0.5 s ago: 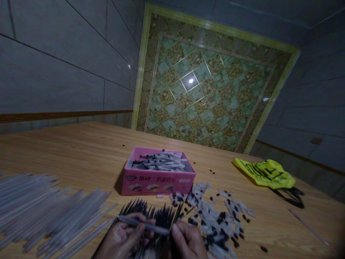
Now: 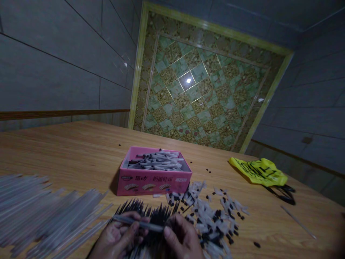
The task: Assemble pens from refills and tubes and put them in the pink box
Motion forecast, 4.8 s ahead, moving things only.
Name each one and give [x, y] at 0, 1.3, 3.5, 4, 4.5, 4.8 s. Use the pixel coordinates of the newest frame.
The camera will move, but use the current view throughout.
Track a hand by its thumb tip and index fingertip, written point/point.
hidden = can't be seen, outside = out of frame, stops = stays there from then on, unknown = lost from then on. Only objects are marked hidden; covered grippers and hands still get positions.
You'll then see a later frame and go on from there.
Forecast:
translucent pen tube with refill: [139, 224] [142, 213] [150, 236] [148, 238] [165, 193] [167, 160]
translucent pen cap: hidden hidden [170, 228] [167, 231] [181, 191] [179, 158]
right hand: [168, 228]/[167, 238] [178, 246]/[172, 242] [170, 228]/[173, 226] [168, 229]/[171, 229] [184, 187]/[186, 188] [182, 158]/[184, 157]

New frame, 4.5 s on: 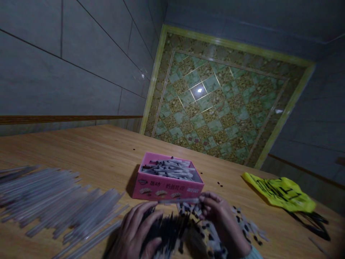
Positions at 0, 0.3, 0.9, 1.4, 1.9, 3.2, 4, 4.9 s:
translucent pen tube with refill: [179, 201] [181, 169] hidden hidden hidden hidden hidden hidden
translucent pen tube: hidden hidden hidden hidden hidden [155, 243] [163, 252] [161, 242]
black pen refill: hidden hidden hidden hidden hidden [207, 212] [196, 224] hidden
translucent pen cap: [195, 201] [192, 168] hidden hidden hidden hidden hidden hidden
left hand: [161, 238]/[163, 215] [162, 242]/[162, 241] [110, 227]/[119, 225] [113, 230]/[118, 223] [110, 229]/[116, 214] [161, 245]/[161, 255] outside [161, 247]/[164, 246]
right hand: [198, 198]/[200, 199] [196, 168]/[197, 167] [187, 241]/[183, 235] outside/[163, 256] outside/[170, 257] [219, 208]/[220, 204] [203, 219]/[200, 217] [196, 242]/[191, 240]

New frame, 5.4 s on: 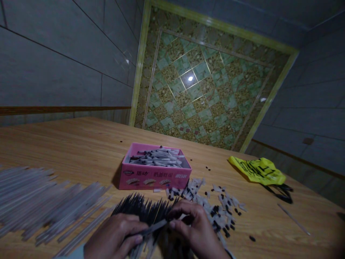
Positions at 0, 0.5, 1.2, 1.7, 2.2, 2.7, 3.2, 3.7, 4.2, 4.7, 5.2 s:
translucent pen tube: [146, 232] [145, 234] [144, 232] [145, 234] [145, 236] [145, 234] [146, 237] [144, 232] [137, 215] [132, 205] [135, 212]
translucent pen cap: hidden hidden hidden hidden hidden hidden hidden hidden hidden [158, 225] [154, 233]
left hand: [145, 238]/[151, 239] [145, 238]/[149, 241] [148, 237]/[147, 246] [149, 239]/[149, 248] [148, 238]/[147, 251] [149, 237]/[149, 250] [147, 238]/[150, 248] [145, 233]/[150, 239] [144, 207]/[140, 208] [137, 200]/[135, 201] [142, 205]/[133, 203]
right hand: [170, 224]/[170, 220] [170, 227]/[169, 222] [167, 224]/[169, 221] [168, 220]/[173, 233] [171, 219]/[174, 232] [168, 223]/[172, 231] [170, 218]/[175, 232] [171, 218]/[176, 235] [171, 239]/[167, 240] [160, 228]/[162, 223] [157, 240]/[157, 233]

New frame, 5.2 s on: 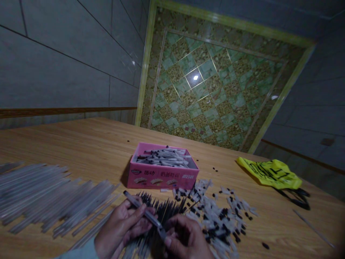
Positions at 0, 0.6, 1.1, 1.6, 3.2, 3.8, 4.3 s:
translucent pen tube: [143, 211] [145, 216] [145, 220] [143, 224] hidden hidden hidden
translucent pen tube: hidden hidden hidden hidden [126, 193] [156, 225] [156, 228]
translucent pen cap: [162, 233] [169, 231] [169, 232] [167, 235] hidden hidden hidden
left hand: [150, 205]/[141, 202] [154, 212]/[142, 215] [154, 219]/[150, 219] [154, 225]/[150, 224] [128, 195]/[129, 201] [159, 225]/[160, 234] [158, 228]/[159, 236]
right hand: [165, 241]/[165, 233] [167, 238]/[168, 229] [169, 236]/[168, 236] [170, 238]/[173, 240] [181, 211]/[179, 207] [180, 224]/[173, 221] [181, 217]/[180, 218]

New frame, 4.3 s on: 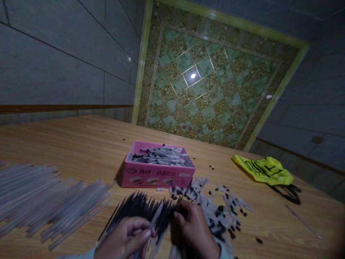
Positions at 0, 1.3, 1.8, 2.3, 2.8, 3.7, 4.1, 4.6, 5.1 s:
translucent pen tube: [150, 228] [138, 214] [140, 217] [142, 222] [136, 213] [137, 213] [137, 214] [138, 215] [138, 217]
black pen refill: hidden [183, 221] [178, 231] [172, 242] hidden hidden hidden hidden hidden
left hand: [153, 227]/[154, 236] [138, 210]/[139, 208] [137, 213]/[140, 210] [144, 217]/[145, 220] [136, 214]/[136, 208] [142, 215]/[137, 212] [144, 216]/[140, 212] [144, 217]/[140, 213] [149, 216]/[139, 216]
right hand: [177, 215]/[176, 217] [188, 220]/[190, 212] unknown

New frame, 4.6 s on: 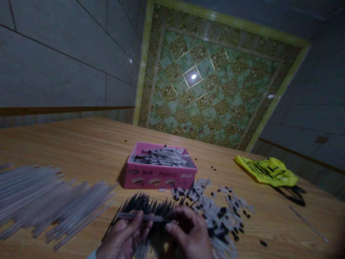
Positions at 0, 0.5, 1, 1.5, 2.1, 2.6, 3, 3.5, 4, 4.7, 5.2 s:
translucent pen tube: [141, 217] [141, 218] [140, 223] [141, 220] [141, 221] [141, 217] [148, 214] [149, 218] [150, 218] [152, 225] [151, 229]
translucent pen cap: hidden hidden hidden hidden hidden hidden hidden hidden hidden [178, 207] [175, 216]
small black end plug: [166, 220] [167, 221] [168, 223] [167, 224] [166, 227] [158, 241] hidden hidden hidden hidden hidden
left hand: [147, 219]/[143, 214] [152, 217]/[142, 217] [154, 220]/[144, 223] [151, 216]/[144, 221] [150, 218]/[144, 221] [144, 212]/[146, 212] [147, 213]/[151, 212] [150, 216]/[152, 216] [151, 216]/[153, 215] [153, 221]/[158, 222] [156, 227]/[159, 232]
right hand: [167, 225]/[169, 220] [168, 224]/[168, 224] [170, 218]/[170, 233] [168, 221]/[171, 238] [168, 221]/[175, 240] [178, 204]/[179, 226] [195, 215]/[194, 216] [193, 218]/[188, 217] [190, 222]/[183, 216] [182, 202]/[181, 203] [175, 215]/[176, 215]

